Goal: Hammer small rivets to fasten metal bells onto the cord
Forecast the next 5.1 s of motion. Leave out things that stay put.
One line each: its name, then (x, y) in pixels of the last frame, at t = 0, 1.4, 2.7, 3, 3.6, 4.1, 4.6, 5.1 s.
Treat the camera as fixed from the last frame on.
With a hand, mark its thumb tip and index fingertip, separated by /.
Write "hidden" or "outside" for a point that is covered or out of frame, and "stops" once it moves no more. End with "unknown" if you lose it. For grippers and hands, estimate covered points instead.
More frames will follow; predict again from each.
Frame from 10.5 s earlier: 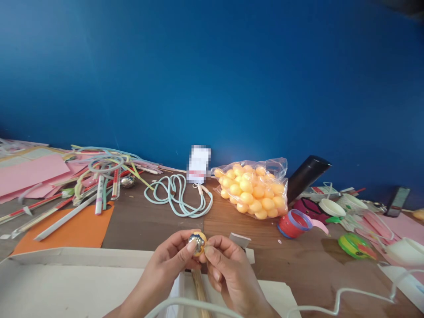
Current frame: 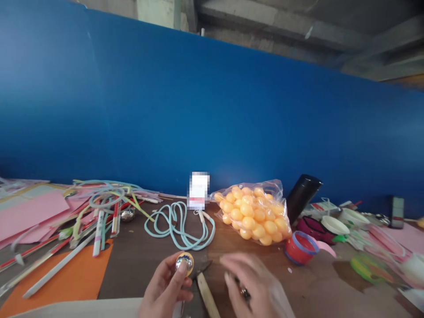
orange ball studded with silver tacks: (185, 264) (191, 266) (191, 268) (193, 270) (195, 273) (199, 274) (200, 277) (201, 279)
left hand: (188, 261)/(184, 256) (194, 264)/(192, 260) (193, 268)/(189, 259) (193, 272)/(191, 261) (196, 273)/(195, 265) (197, 274)/(200, 268) (199, 274)/(202, 267) (203, 277)/(203, 270)
right hand: (232, 266)/(220, 252) (208, 212)/(205, 207) (262, 280)/(258, 286) (258, 288)/(256, 291) (259, 289)/(258, 292) (259, 290)/(257, 293) (254, 283)/(254, 291) (250, 288)/(252, 300)

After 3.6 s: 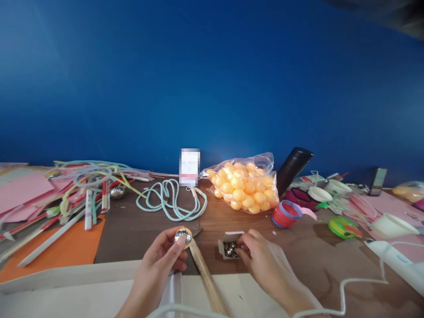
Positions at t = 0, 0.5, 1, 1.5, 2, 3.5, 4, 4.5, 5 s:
orange ball studded with silver tacks: (184, 238) (186, 239) (188, 241) (188, 242) (189, 243) (191, 244) (195, 251) (199, 256) (199, 261)
left hand: (184, 238)/(184, 231) (184, 238)/(188, 234) (185, 238)/(191, 233) (189, 240)/(192, 235) (190, 241)/(192, 236) (184, 242)/(190, 231) (189, 246)/(196, 242) (196, 253)/(199, 246) (199, 257)/(201, 250)
right hand: (244, 248)/(243, 250) (244, 248)/(242, 251) (240, 243)/(239, 249) (235, 247)/(236, 256) (225, 261)/(230, 269) (208, 261)/(207, 270) (213, 259)/(212, 268) (210, 265)/(209, 264) (210, 265)/(209, 267)

